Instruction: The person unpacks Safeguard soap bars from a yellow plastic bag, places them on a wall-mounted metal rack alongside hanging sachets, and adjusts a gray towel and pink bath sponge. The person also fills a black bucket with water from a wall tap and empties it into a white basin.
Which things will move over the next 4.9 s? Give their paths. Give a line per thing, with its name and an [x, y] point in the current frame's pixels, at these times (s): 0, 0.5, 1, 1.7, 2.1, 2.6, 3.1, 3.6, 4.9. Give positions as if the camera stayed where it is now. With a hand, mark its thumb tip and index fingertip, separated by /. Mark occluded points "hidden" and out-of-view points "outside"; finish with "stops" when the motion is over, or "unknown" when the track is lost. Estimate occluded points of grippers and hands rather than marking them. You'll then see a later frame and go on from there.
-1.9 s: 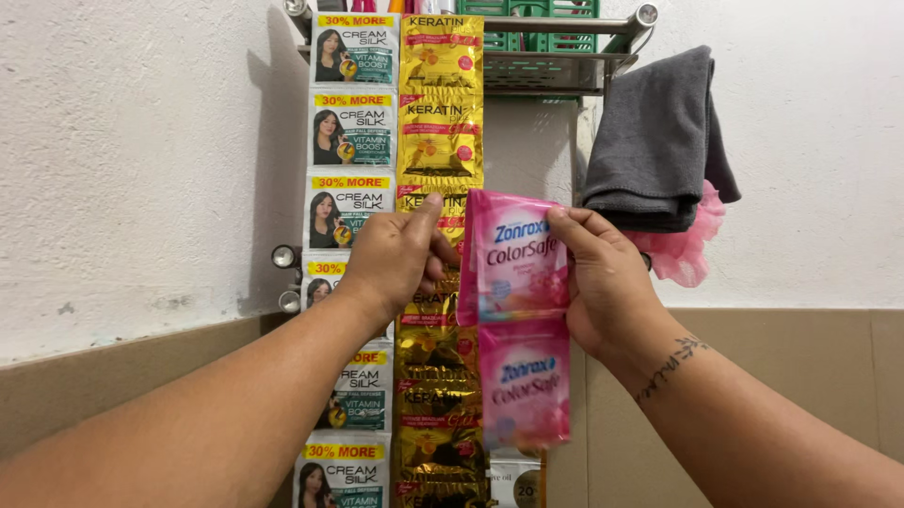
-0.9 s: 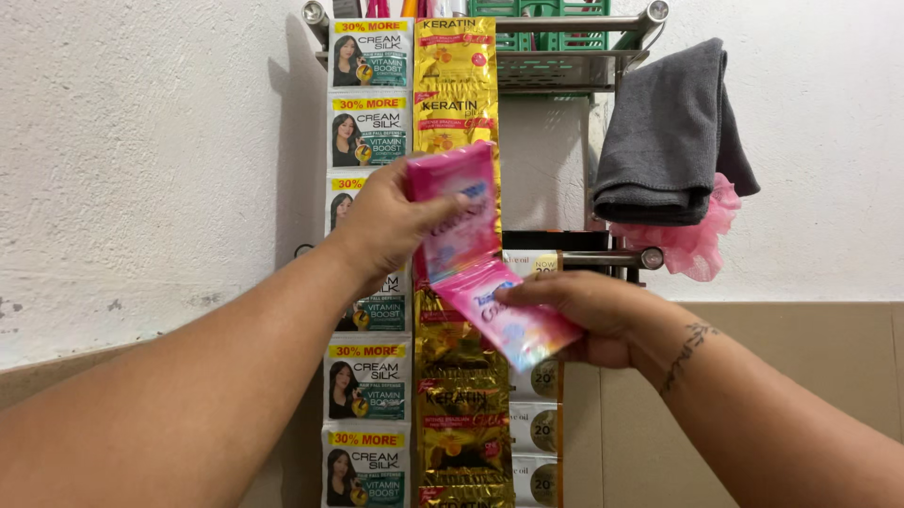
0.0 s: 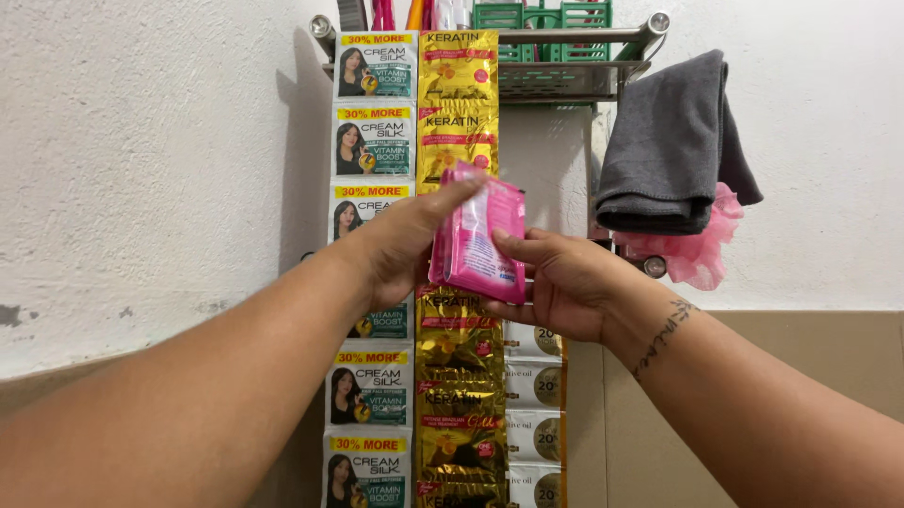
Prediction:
pink Zonrox ColorSafe sachets: [482, 236] [483, 217] [456, 247] [470, 217] [454, 179] [414, 49] outside outside outside
left hand: [466, 167]/[498, 204] [450, 199]/[473, 221] [429, 181]/[436, 184] [470, 193]/[457, 197] [440, 166]/[445, 181] [391, 47]/[381, 61] outside outside outside
right hand: [496, 229]/[483, 236] [509, 236]/[504, 219] [499, 294]/[476, 284] [520, 192]/[492, 213] [478, 165]/[463, 172] [435, 31]/[426, 69] [452, 17]/[468, 16] [440, 38]/[470, 37] [453, 29]/[473, 33]

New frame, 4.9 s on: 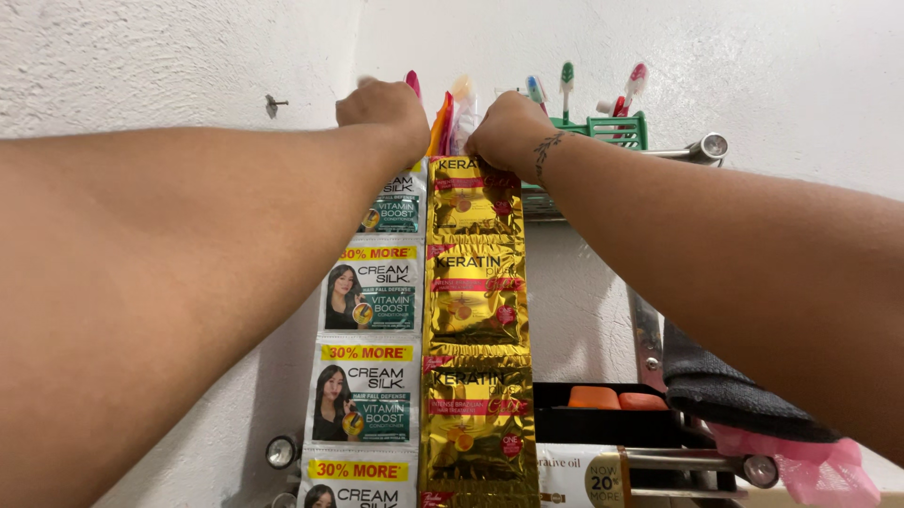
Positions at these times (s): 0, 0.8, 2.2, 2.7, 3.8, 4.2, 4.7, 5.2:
pink Zonrox ColorSafe sachets: [412, 86] [416, 122] [414, 125] [414, 125] [414, 125] [414, 125] [414, 125] [389, 109]
gray scrubbing stone: hidden hidden [327, 58] [432, 28] [646, 122] [645, 118] stops
orange sachet: [439, 127] [439, 127] [439, 127] [439, 127] [439, 127] [433, 124] [425, 120] [421, 120]
left hand: [410, 123]/[389, 116] [408, 150]/[389, 146] [347, 82]/[286, 33] [414, 34]/outside [636, 139]/[629, 84] [505, 70]/[476, 49] [356, 138]/[367, 125] [404, 136]/[371, 133]
right hand: [466, 151]/[489, 154] [461, 149]/[475, 148] [468, 154]/[484, 158] [504, 90]/[509, 86] [691, 115]/[680, 64] [579, 58]/[571, 42] [434, 140]/[436, 141] [430, 147]/[435, 153]

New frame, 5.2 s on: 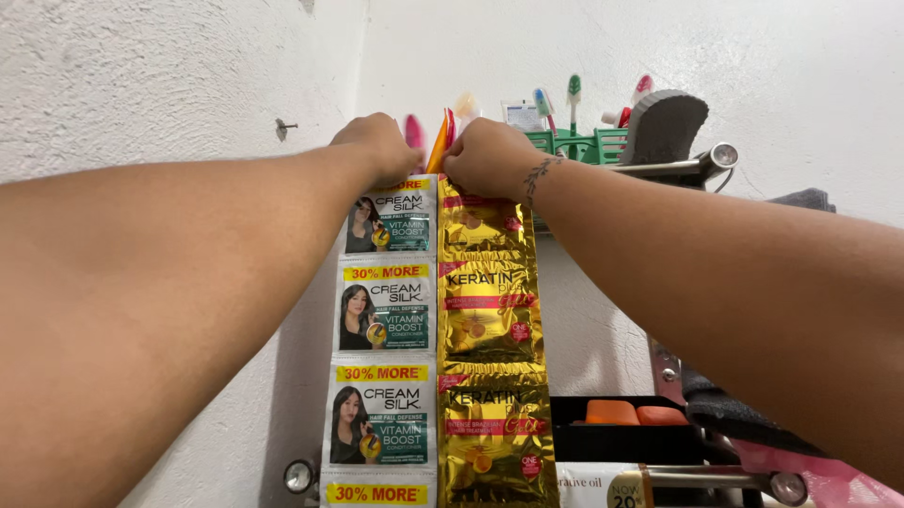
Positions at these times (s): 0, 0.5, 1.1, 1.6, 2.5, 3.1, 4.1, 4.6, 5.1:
pink Zonrox ColorSafe sachets: [414, 135] [397, 142] hidden hidden hidden hidden hidden [377, 157] [377, 157]
white Safeguard soap pack: hidden hidden hidden hidden [466, 143] [504, 104] [524, 86] [573, 148] [589, 152]
orange sachet: [439, 141] [416, 151] [421, 148] [421, 149] [422, 123] hidden hidden [407, 153] [407, 153]
left hand: [421, 156]/[386, 153] [408, 159]/[374, 118] [414, 146]/[414, 116] [389, 141]/[382, 139] [442, 162]/[408, 155] [457, 165]/[418, 167] [543, 49]/[533, 93] [571, 140]/[551, 128] [571, 161]/[560, 138]
right hand: [448, 167]/[452, 172] [435, 175]/[438, 172] [450, 168]/[473, 162] [455, 169]/[471, 163] [474, 159]/[483, 156] [509, 96]/[515, 106] [521, 81]/[522, 83] [711, 67]/[700, 41] [720, 115]/[708, 94]

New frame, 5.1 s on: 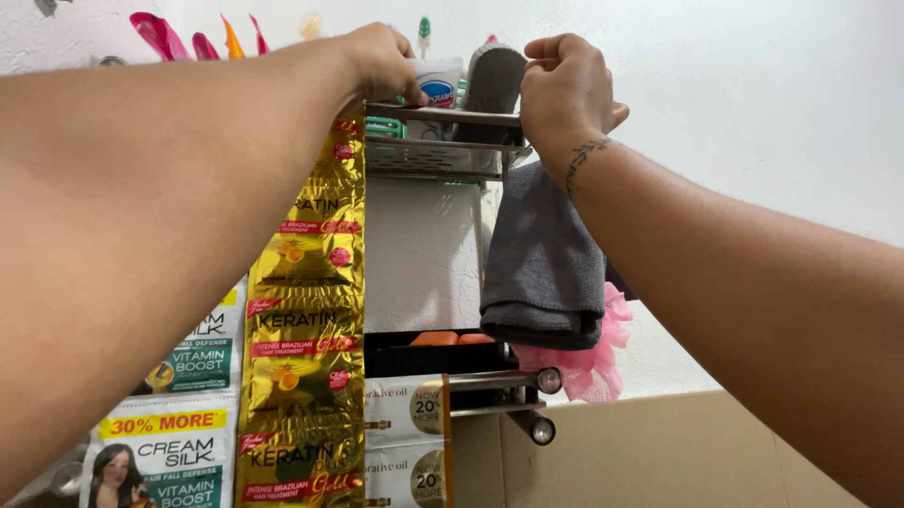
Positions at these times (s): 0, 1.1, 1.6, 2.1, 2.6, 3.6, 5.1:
gray towel: [545, 258] [547, 236] [549, 235] [535, 218] [549, 235] [502, 173] [613, 207]
pink mesh bath sponge: [582, 361] [582, 361] [582, 361] [582, 361] [582, 361] [559, 333] [563, 341]
left hand: [425, 102]/[418, 79] [531, 175]/[514, 200] [535, 167]/[532, 193] [523, 157]/[528, 175] [533, 205]/[524, 212] [504, 186]/[515, 204] [521, 174]/[532, 188]
right hand: [538, 76]/[533, 56] [611, 163]/[592, 176] [592, 210]/[588, 214] [606, 200]/[603, 203] [592, 196]/[602, 186] [525, 211]/[544, 217] [607, 123]/[628, 147]

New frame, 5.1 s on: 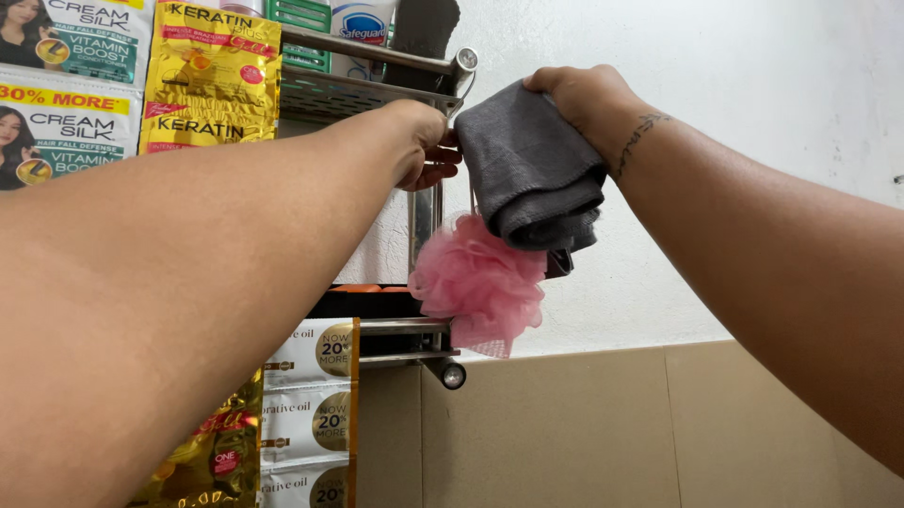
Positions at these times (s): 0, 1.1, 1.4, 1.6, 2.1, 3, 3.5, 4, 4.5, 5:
gray towel: [531, 162] [525, 152] [476, 181] [492, 180] [496, 180] [502, 174] [511, 174] [514, 140] stops
pink mesh bath sponge: [477, 284] [483, 272] [457, 286] [461, 283] [475, 267] stops
left hand: [449, 127]/[459, 142] [447, 111]/[454, 119] [432, 111]/[440, 121] [434, 111]/[442, 121] [444, 81]/[426, 128] [495, 187]/[464, 208] [467, 133]/[428, 165] [236, 59]/[242, 104] unknown
right hand: [529, 78]/[548, 107] [516, 88]/[517, 125] [486, 139]/[499, 162] [483, 118]/[507, 152] [496, 107]/[491, 151] [510, 169]/[506, 211] [539, 140]/[525, 180] [616, 101]/[589, 119] [565, 37]/[561, 155] unknown

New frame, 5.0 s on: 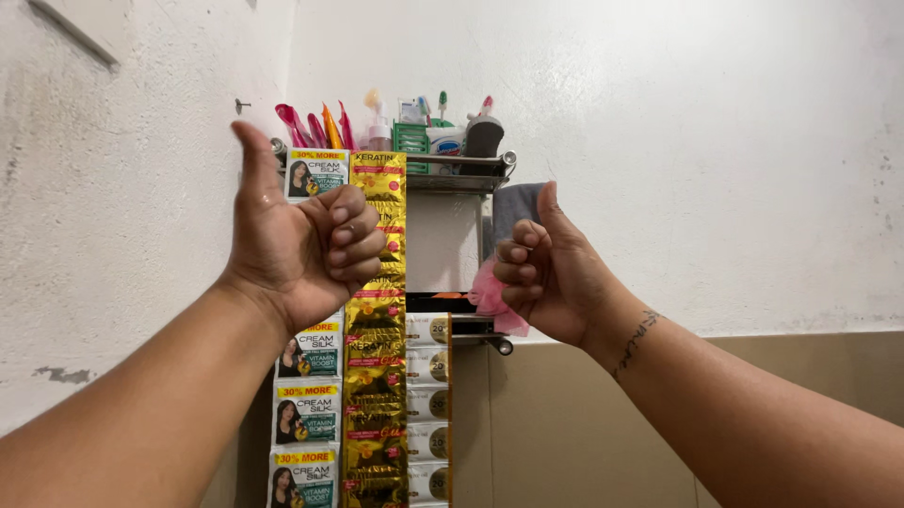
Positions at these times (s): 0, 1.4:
left hand: [224, 120]/[315, 217] [190, 66]/[294, 265]
right hand: [558, 175]/[542, 242] [670, 175]/[665, 307]

